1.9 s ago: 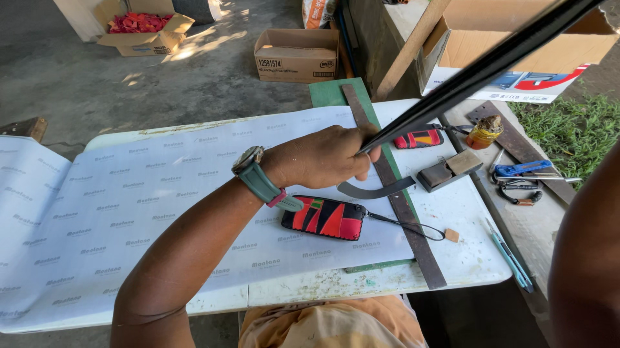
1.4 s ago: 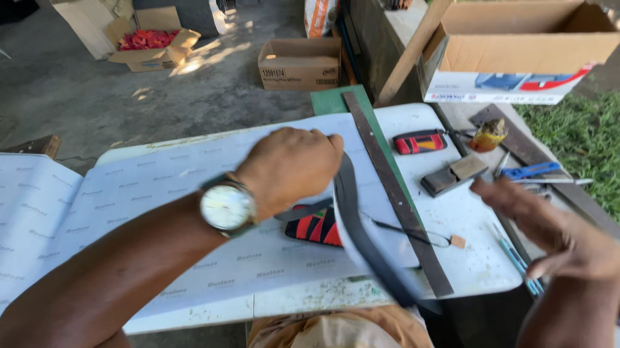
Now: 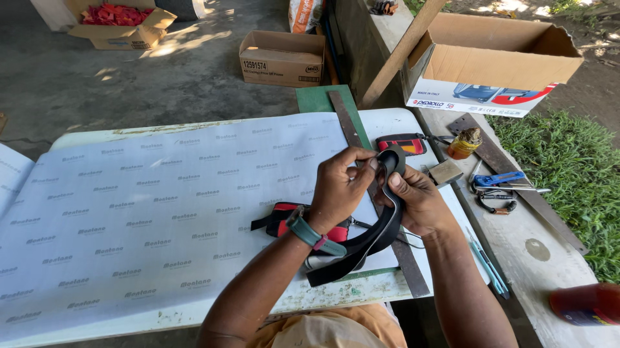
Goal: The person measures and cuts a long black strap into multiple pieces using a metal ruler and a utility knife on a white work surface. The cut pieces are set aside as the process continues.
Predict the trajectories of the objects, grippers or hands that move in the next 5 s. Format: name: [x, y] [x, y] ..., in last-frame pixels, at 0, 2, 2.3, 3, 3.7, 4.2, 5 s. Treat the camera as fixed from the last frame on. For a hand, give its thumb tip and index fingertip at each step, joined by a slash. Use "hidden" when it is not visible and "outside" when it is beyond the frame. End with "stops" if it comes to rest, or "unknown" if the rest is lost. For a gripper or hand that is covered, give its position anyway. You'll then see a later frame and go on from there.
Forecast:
bundle of black strap strips: [380, 220] [444, 117] [450, 120] [445, 105] [377, 169] [366, 197] [363, 190]
left hand: [374, 162]/[376, 156] [440, 169]/[438, 167] [419, 178]/[422, 184] [402, 136]/[394, 141] [372, 178]/[383, 190] [375, 183]/[374, 180] [376, 186]/[370, 177]

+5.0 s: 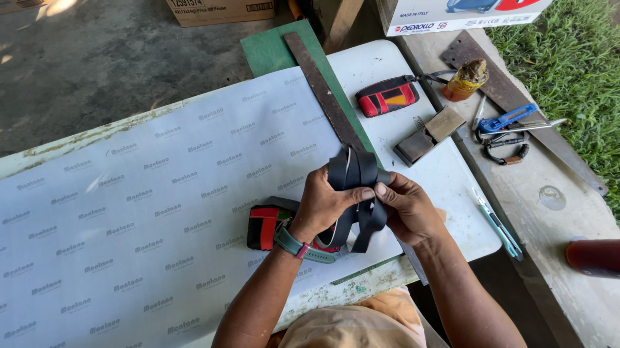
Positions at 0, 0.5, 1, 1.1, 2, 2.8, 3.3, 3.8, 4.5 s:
bundle of black strap strips: [356, 191] [363, 189] [372, 182] [368, 184] [362, 192] [364, 195] [362, 195] [369, 195] [372, 182]
left hand: [372, 193]/[363, 175] [363, 189]/[354, 169] [361, 189]/[354, 166] [365, 192]/[354, 165] [362, 193]/[352, 163] [359, 190]/[345, 162] [350, 182]/[342, 164] [348, 181]/[339, 164] [374, 230]/[358, 141]
right hand: [379, 185]/[373, 180] [397, 184]/[386, 177] [411, 174]/[402, 172] [400, 177]/[392, 176] [371, 181]/[373, 188] [367, 183]/[367, 193] [377, 181]/[377, 185] [394, 177]/[387, 182] [359, 186]/[363, 169]

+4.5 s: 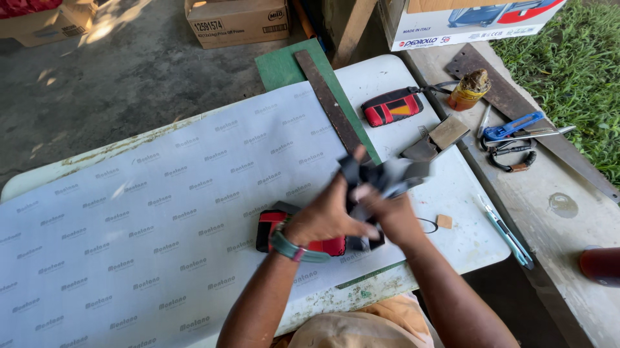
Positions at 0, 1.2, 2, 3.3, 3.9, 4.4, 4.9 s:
bundle of black strap strips: [373, 186] [616, 123] hidden [407, 237] [503, 190] [481, 171] [494, 151]
large red and black patchwork pouch: [298, 234] [298, 234] [298, 234] [298, 234] [303, 230] [432, 38] [411, 86]
left hand: [376, 232]/[358, 146] [498, 209]/[471, 160] [359, 214]/[331, 161] [429, 261]/[433, 185] [310, 258]/[313, 205] [425, 87]/[406, 33] [386, 114]/[396, 70]
right hand: [361, 190]/[365, 174] outside unknown

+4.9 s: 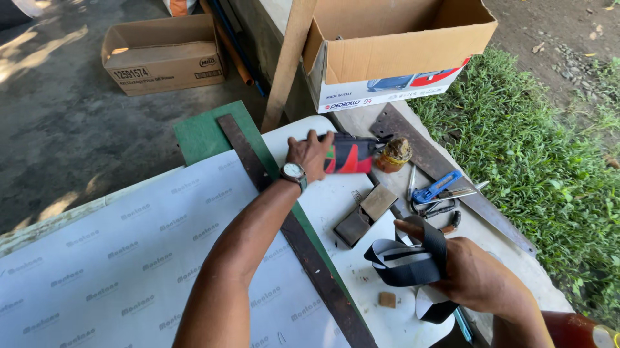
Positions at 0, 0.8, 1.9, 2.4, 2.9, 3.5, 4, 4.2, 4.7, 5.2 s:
bundle of black strap strips: [415, 261] [353, 304] [331, 342] outside [421, 333] [353, 260] [341, 279] stops
large red and black patchwork pouch: [341, 155] [317, 158] stops
long dark metal ruler: [294, 232] [294, 232] [294, 232] [294, 232] [294, 232] [294, 232] [294, 232] [294, 232] [287, 248] [276, 233]
teal utility knife: [463, 326] [463, 326] [463, 326] [463, 326] [447, 308] [435, 294] [451, 297] [455, 292] outside [367, 309]
grey and tan sharpening block: [366, 215] [366, 215] [346, 230] [453, 262] [469, 257] stops
left hand: [320, 179]/[326, 134] [360, 269]/[367, 261] [277, 295]/[277, 300] [302, 287]/[302, 290] [388, 262]/[387, 264] [306, 189]/[313, 184] [305, 218]/[298, 173] [269, 265]/[256, 233] [272, 231]/[256, 204] [269, 233]/[256, 205]
right hand: [418, 279]/[396, 222] [379, 310]/[369, 290] [363, 229]/[340, 214] [470, 261]/[445, 241] [391, 317]/[391, 275] [435, 303]/[449, 292] [445, 302]/[455, 302] [447, 309]/[455, 303] outside/[364, 332] [358, 331]/[363, 297]

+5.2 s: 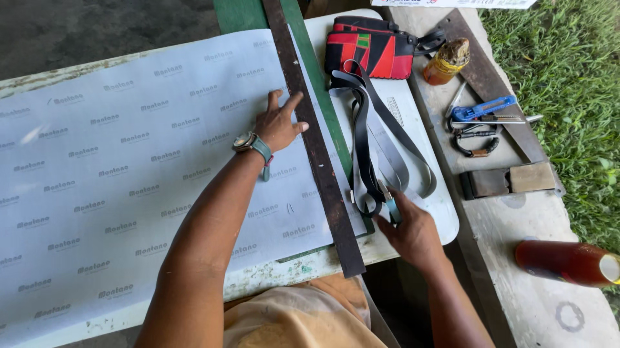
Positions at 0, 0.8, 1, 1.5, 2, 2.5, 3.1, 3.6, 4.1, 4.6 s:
long dark metal ruler: [310, 130] [305, 135] [304, 133] [303, 134] [306, 133] [308, 140] [298, 110] [297, 111] stops
teal utility knife: [389, 203] [386, 177] [366, 202] [366, 202] [381, 173] [368, 169] [360, 168] stops
small tan square piece: hidden hidden hidden hidden [372, 184] [330, 106] [289, 29] [293, 27] [294, 26] [296, 44]
left hand: [305, 127]/[297, 97] [304, 135]/[307, 97] [301, 134]/[304, 96] [299, 132]/[289, 85] [298, 131]/[290, 86] [297, 117]/[285, 70] [299, 107]/[283, 69] [297, 103]/[287, 72] stops
right hand: [377, 220]/[388, 192] [379, 192]/[396, 152] [364, 225]/[374, 189] [338, 272]/[344, 218] [384, 186]/[389, 172] [369, 195]/[371, 184] [292, 26]/[290, 20] [298, 25]/[296, 19] [297, 23]/[293, 18] [294, 38]/[290, 31]

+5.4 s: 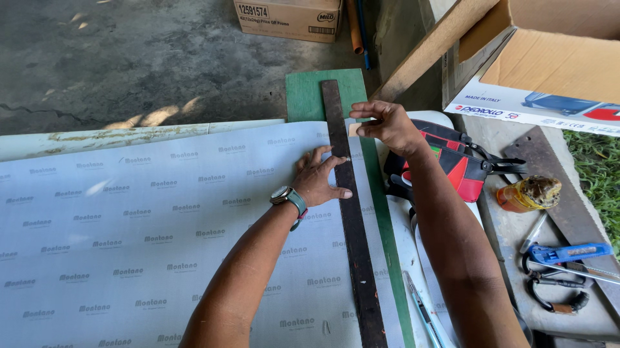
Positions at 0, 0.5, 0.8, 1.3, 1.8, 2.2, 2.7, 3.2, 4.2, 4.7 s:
long dark metal ruler: [352, 213] [356, 219] [353, 220] [353, 218] [352, 220] [353, 214] [353, 214] [351, 208] [351, 210] [353, 227]
small tan square piece: [355, 130] [354, 169] [353, 171] [357, 149] [362, 143] [363, 133] [355, 124] [352, 132] [352, 129] [360, 138]
left hand: [350, 197]/[344, 161] [350, 195]/[344, 160] [351, 196]/[344, 161] [350, 197]/[343, 161] [350, 195]/[343, 160] [358, 175]/[336, 134] [367, 238]/[367, 162] [347, 206]/[339, 152] [349, 206]/[339, 151] [345, 202]/[339, 150]
right hand: [360, 133]/[355, 109] [369, 168]/[355, 162] [379, 152]/[369, 144] [362, 152]/[353, 130] [373, 147]/[369, 121] [367, 130]/[364, 124] [361, 122]/[361, 119] [355, 129]/[355, 125] [353, 129]/[354, 124] [364, 140]/[365, 133]

